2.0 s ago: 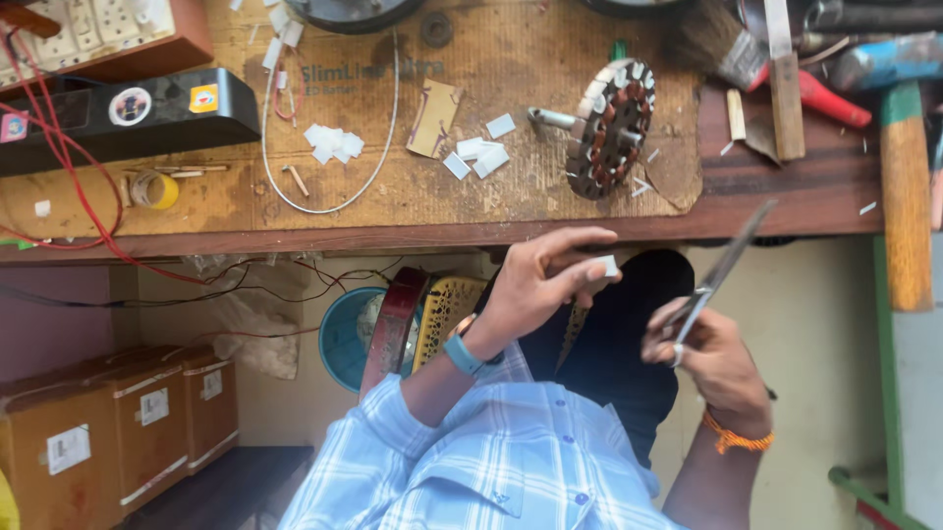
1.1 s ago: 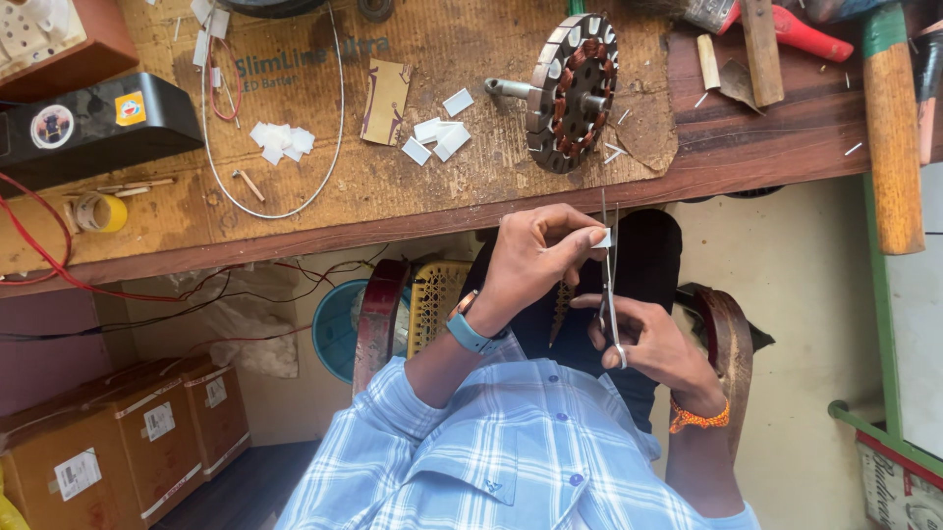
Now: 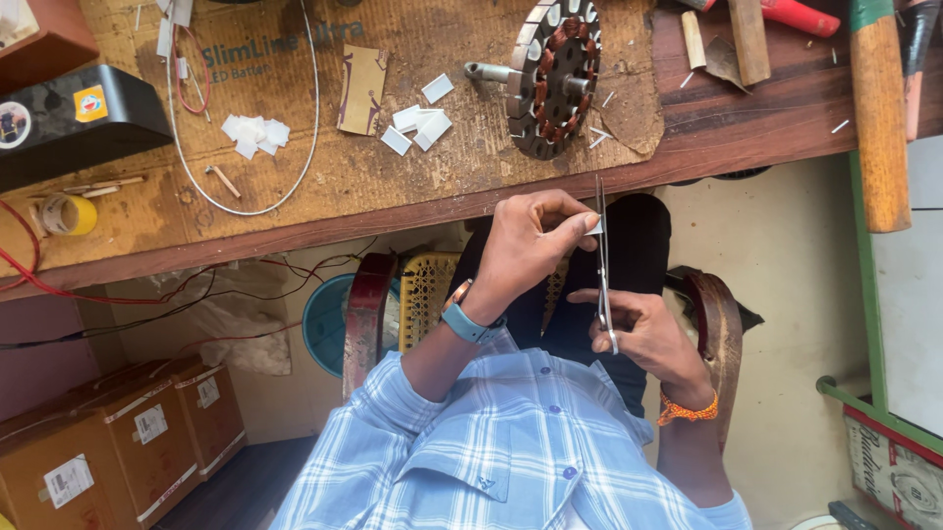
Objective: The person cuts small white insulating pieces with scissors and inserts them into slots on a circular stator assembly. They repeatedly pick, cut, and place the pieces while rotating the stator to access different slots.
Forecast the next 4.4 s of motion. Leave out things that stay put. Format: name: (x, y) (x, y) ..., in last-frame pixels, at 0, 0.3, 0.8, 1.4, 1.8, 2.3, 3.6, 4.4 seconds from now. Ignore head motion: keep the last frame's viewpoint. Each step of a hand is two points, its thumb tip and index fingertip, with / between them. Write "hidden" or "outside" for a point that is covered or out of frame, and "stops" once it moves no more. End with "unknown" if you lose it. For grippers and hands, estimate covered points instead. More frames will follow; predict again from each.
steel scissors: (603, 265) (611, 270) (666, 203) (671, 109) (625, 73) stops
circular stator with copper windings and shaft: (554, 77) (554, 77) (554, 77) (554, 77) (554, 77) (554, 77) (554, 77) (515, 92)
small white insulating piece: (594, 227) (604, 236) (579, 212) (567, 240) (566, 230) (584, 213) (579, 237) (448, 91)
left hand: (589, 219)/(592, 220) (601, 228)/(601, 231) (568, 209)/(578, 209) (562, 239)/(560, 237) (560, 230)/(559, 228) (571, 218)/(574, 219) (538, 223)/(543, 225) (464, 135)/(441, 86)
right hand: (589, 347)/(577, 300) (591, 352)/(583, 298) (638, 273)/(655, 218) (664, 200)/(697, 177) (615, 183)/(611, 158) (595, 209)/(600, 201) (581, 239)/(590, 244) (461, 84)/(464, 85)

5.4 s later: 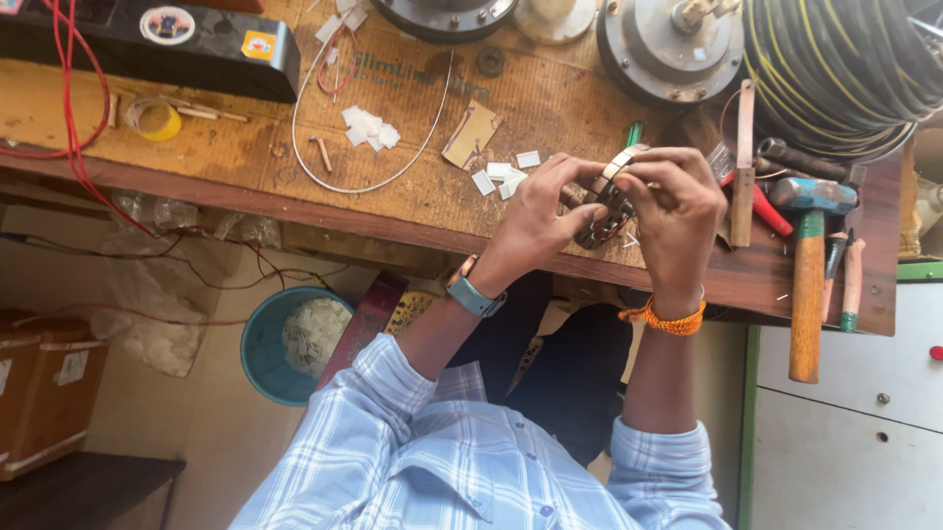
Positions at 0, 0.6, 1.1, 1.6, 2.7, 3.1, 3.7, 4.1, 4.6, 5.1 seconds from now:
steel scissors: (704, 218) (704, 218) (704, 218) (704, 218) (704, 218) (704, 218) (704, 218) (693, 232) (703, 247) (736, 346)
circular stator with copper windings and shaft: (611, 196) (617, 187) (621, 189) (624, 181) (658, 210) (660, 205) (633, 182) stops
small white insulating piece: (483, 181) (483, 181) (483, 181) (483, 181) (483, 181) (483, 181) (488, 181) (472, 231) (493, 266) (567, 288)
left hand: (602, 211)/(607, 168) (605, 206)/(618, 147) (605, 210)/(616, 144) (608, 208)/(613, 126) (634, 276)/(637, 177) (648, 273)/(644, 155) (503, 204)/(498, 163) (476, 266)/(485, 220) (524, 267)/(527, 260) (597, 283)/(605, 265)
right hand: (616, 176)/(626, 165) (628, 171)/(634, 162) (631, 175)/(644, 164) (633, 163)/(641, 154) (663, 241)/(676, 212) (670, 230)/(687, 206) (630, 217)/(643, 192) (676, 274)/(698, 258) (694, 303)/(733, 273) (650, 338)/(664, 316)

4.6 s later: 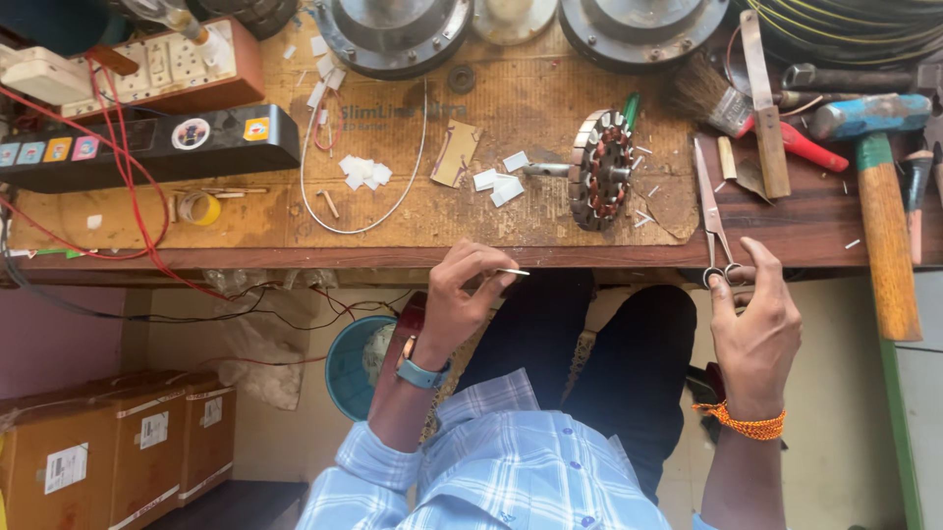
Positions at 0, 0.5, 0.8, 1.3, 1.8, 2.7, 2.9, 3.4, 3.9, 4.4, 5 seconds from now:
steel scissors: (712, 215) (765, 316) (636, 326) (623, 339) (622, 339) (694, 307) (728, 231) (701, 198) stops
small white insulating piece: (514, 272) (591, 278) (613, 291) (617, 303) (615, 301) (605, 307) (572, 292) (581, 315) (604, 335) (571, 342) (581, 335)
left hand: (509, 276)/(509, 269) (581, 280)/(589, 259) (609, 286)/(615, 281) (611, 297)/(616, 295) (610, 294)/(615, 297) (594, 297)/(602, 299) (560, 288)/(568, 290) (574, 311)/(571, 313) (592, 346)/(595, 316) (567, 353)/(551, 344) (581, 343)/(571, 340)
right hand: (714, 278)/(750, 237) (670, 323)/(682, 297) (603, 396)/(598, 348) (605, 433)/(589, 381) (609, 425)/(595, 374) (641, 373)/(643, 337) (707, 283)/(751, 258) (606, 324)/(601, 294) (611, 334)/(612, 333) (577, 358)/(585, 335) (583, 344)/(592, 338)

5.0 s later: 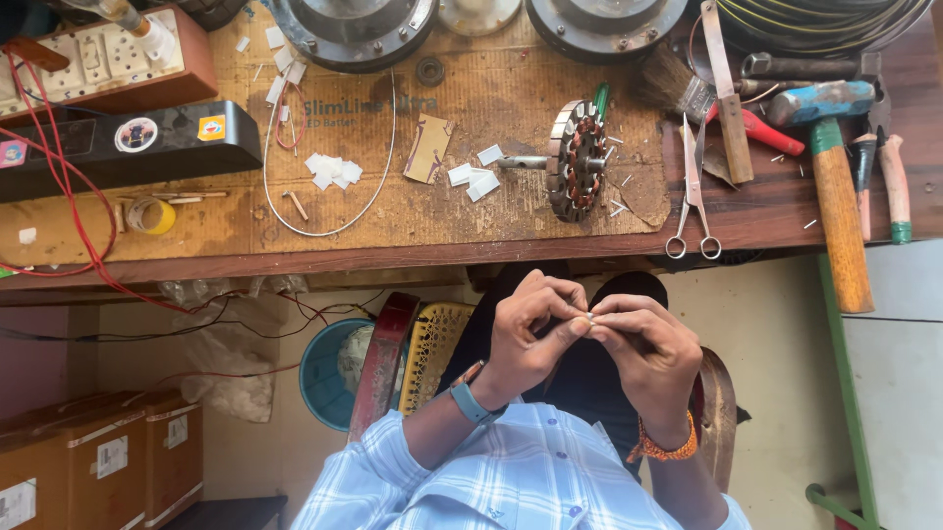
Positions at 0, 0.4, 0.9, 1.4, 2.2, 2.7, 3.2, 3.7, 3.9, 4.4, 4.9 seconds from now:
circular stator with copper windings and shaft: (576, 160) (576, 160) (578, 147) (578, 128) (582, 134) (600, 123) (599, 141) (602, 142) (603, 145) (610, 137) (603, 145)
small white insulating piece: (589, 317) (631, 230) (559, 154) (556, 128) hidden hidden hidden hidden hidden hidden hidden
left hand: (591, 324)/(580, 322) (580, 203)/(537, 150) (565, 196)/(544, 140) (569, 171)/(541, 107) (558, 171)/(544, 109) (582, 120)/(558, 124) (568, 147)/(551, 129) (569, 148)/(555, 144) (574, 153)/(556, 144) (595, 131)/(577, 119) (581, 183)/(564, 132)
right hand: (590, 325)/(598, 318) (637, 235)/(643, 235) (566, 155)/(565, 153) (564, 122)/(572, 128) (579, 164)/(570, 131) (617, 210)/(615, 196) (651, 218)/(638, 208) (684, 225)/(673, 214) (690, 234)/(681, 222) (695, 263)/(685, 255) (691, 238)/(687, 228)

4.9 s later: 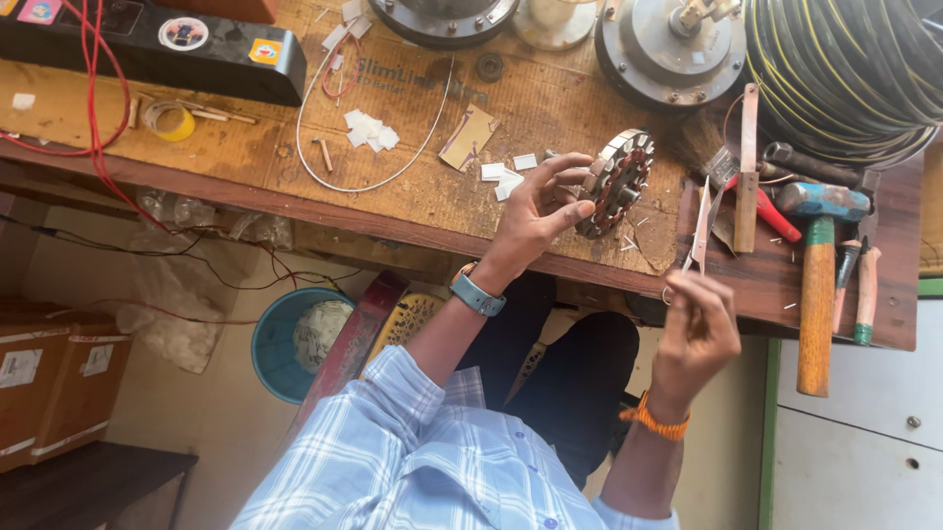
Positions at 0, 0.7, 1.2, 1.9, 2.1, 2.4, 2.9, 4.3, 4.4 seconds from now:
steel scissors: (698, 246) (698, 246) (698, 246) (684, 238) (681, 240) (666, 276) (605, 328) (579, 332) (581, 333)
circular stator with copper windings and shaft: (616, 183) (624, 153) (631, 164) (602, 172) stops
small white insulating piece: hidden hidden hidden (468, 167) (492, 198) (524, 232) (599, 280) (588, 292) (589, 294)
left hand: (591, 210)/(587, 159) (611, 182)/(610, 128) (515, 154)/(505, 129) (485, 171)/(482, 164) (489, 198)/(485, 170) (516, 234)/(521, 224) (590, 276)/(598, 270) (587, 283)/(586, 286) (587, 284)/(586, 289)
right hand: (677, 288)/(676, 278) (656, 169)/(636, 132) (649, 191)/(640, 157) (660, 286)/(685, 275) (662, 286)/(690, 272) (662, 321)/(706, 282) (568, 373)/(567, 331) (551, 401)/(545, 353) (550, 402)/(547, 353)

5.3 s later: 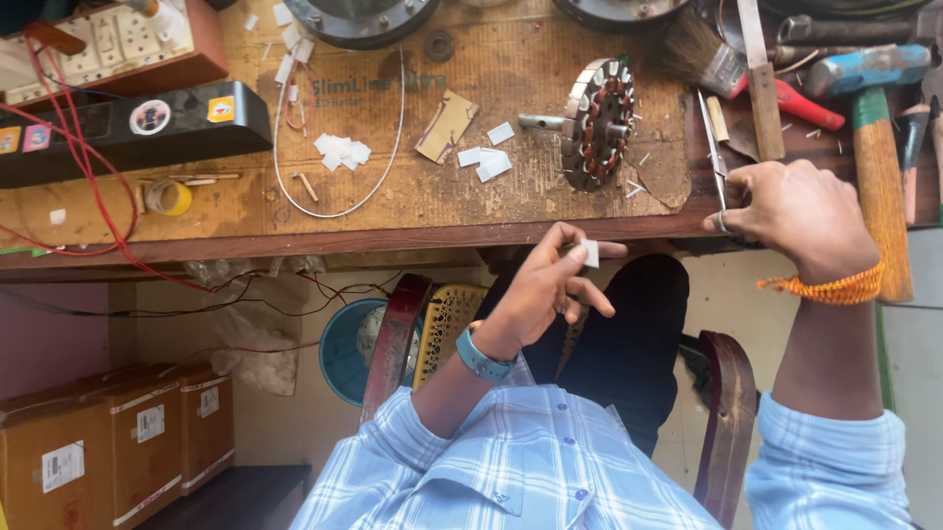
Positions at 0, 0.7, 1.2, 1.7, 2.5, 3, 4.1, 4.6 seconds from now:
steel scissors: (718, 165) (688, 158) stops
small white insulating piece: (589, 253) (622, 268) hidden hidden hidden (646, 252) (573, 107) hidden
left hand: (578, 246)/(581, 250) (619, 268)/(612, 268) (611, 323)/(617, 301) (601, 288)/(588, 277) (621, 275)/(592, 277) (564, 187)/(557, 163) (576, 149)/(560, 83) (574, 144)/(562, 79)
right hand: (709, 225)/(734, 193) (625, 275)/(628, 262) (626, 300)/(624, 296) (614, 276)/(615, 268) (619, 272)/(621, 273) (655, 256)/(663, 265) (582, 109)/(583, 108) (575, 103)/(586, 100)

